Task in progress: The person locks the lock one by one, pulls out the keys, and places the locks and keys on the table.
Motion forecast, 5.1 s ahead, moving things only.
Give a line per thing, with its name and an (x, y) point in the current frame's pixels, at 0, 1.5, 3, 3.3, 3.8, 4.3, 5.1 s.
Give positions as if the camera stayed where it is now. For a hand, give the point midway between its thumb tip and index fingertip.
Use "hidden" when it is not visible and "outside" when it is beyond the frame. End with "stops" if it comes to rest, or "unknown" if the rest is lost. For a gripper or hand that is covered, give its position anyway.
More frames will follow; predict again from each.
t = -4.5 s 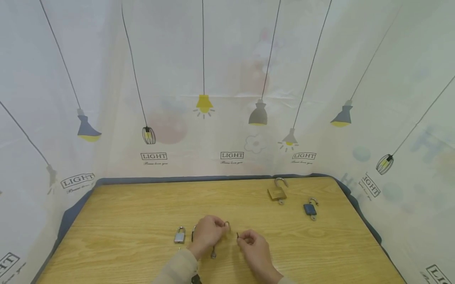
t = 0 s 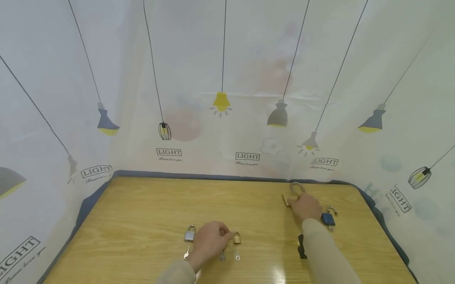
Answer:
large brass padlock: (292, 197) (265, 211) (246, 231) (246, 232) (245, 234) (247, 234) (252, 233)
long silver key: hidden (265, 226) (247, 249) (247, 250) (245, 252) (249, 251) (257, 251)
left hand: (233, 231) (232, 215) (251, 201) (246, 205) (247, 207) (246, 208) (249, 213)
right hand: (290, 201) (264, 210) (245, 226) (245, 228) (244, 228) (247, 227) (251, 226)

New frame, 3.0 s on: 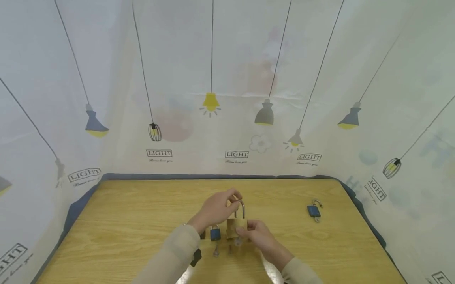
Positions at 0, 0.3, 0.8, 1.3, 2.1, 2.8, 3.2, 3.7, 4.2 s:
large brass padlock: (237, 225) (237, 226) (236, 227) (238, 227) (243, 227) (241, 224) (241, 226) (246, 225) (248, 223)
long silver key: (238, 241) (239, 243) (237, 245) (240, 244) (247, 243) (244, 239) (243, 242) (247, 241) (249, 239)
left hand: (241, 197) (237, 201) (238, 203) (237, 204) (239, 208) (239, 204) (239, 205) (233, 224) (249, 236)
right hand: (236, 221) (236, 223) (235, 223) (238, 222) (242, 221) (240, 220) (240, 221) (246, 219) (248, 217)

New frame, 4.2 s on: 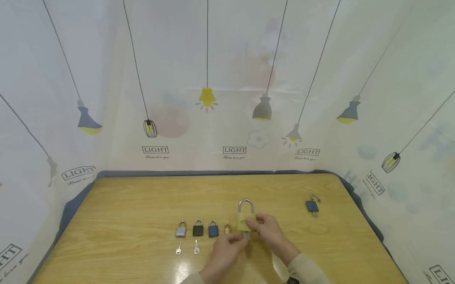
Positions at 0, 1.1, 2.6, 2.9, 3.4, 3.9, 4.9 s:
long silver key: (247, 236) (247, 237) (245, 249) stops
left hand: (247, 233) (248, 231) (246, 247) stops

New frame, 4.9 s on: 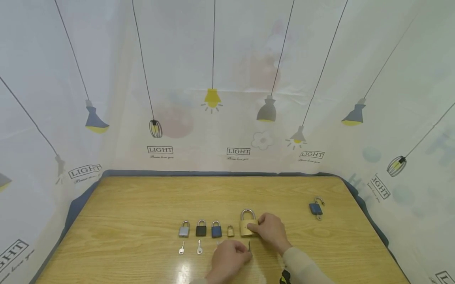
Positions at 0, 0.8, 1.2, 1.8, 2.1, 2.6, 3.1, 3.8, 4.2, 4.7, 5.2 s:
blue padlock: (316, 208) (316, 208) (316, 208) (316, 208) (316, 208) (316, 208) (317, 205) (315, 208) (312, 209) (307, 211) (273, 213)
small silver key: (318, 218) (318, 218) (318, 218) (318, 218) (318, 218) (318, 218) hidden hidden hidden (310, 222) hidden
left hand: (250, 249) (254, 247) (253, 247) (252, 248) (251, 247) (251, 244) (241, 232) (235, 228) (235, 229) (235, 228) (237, 217)
right hand: (253, 222) (268, 216) (274, 216) (276, 216) (277, 217) (288, 212) (310, 202) (313, 204) (310, 206) (303, 206) (270, 209)

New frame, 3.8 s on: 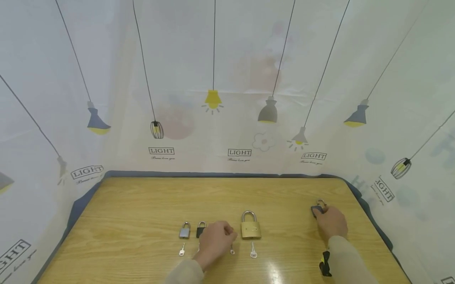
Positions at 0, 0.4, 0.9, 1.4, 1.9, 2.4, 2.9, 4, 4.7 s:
blue padlock: (317, 210) (314, 212) (309, 213) (274, 215) (249, 226) stops
small silver key: hidden hidden (311, 225) hidden hidden hidden (249, 241) stops
left hand: (235, 230) (235, 231) (235, 230) (238, 219) (246, 206) stops
right hand: (315, 206) (312, 208) (305, 208) (271, 210) (247, 223) (242, 224) (244, 223) (245, 219) (246, 217)

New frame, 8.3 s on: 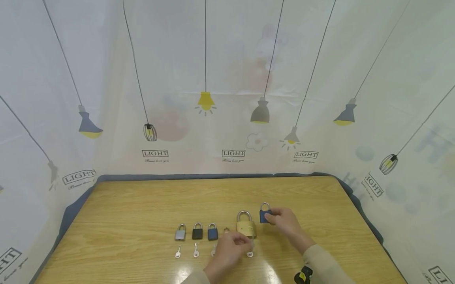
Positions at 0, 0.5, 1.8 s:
blue padlock: (265, 216) (270, 224) (268, 226)
small silver key: (252, 243) (256, 246) (268, 247)
left hand: (252, 240) (256, 244) (268, 248)
right hand: (265, 211) (270, 219) (274, 218)

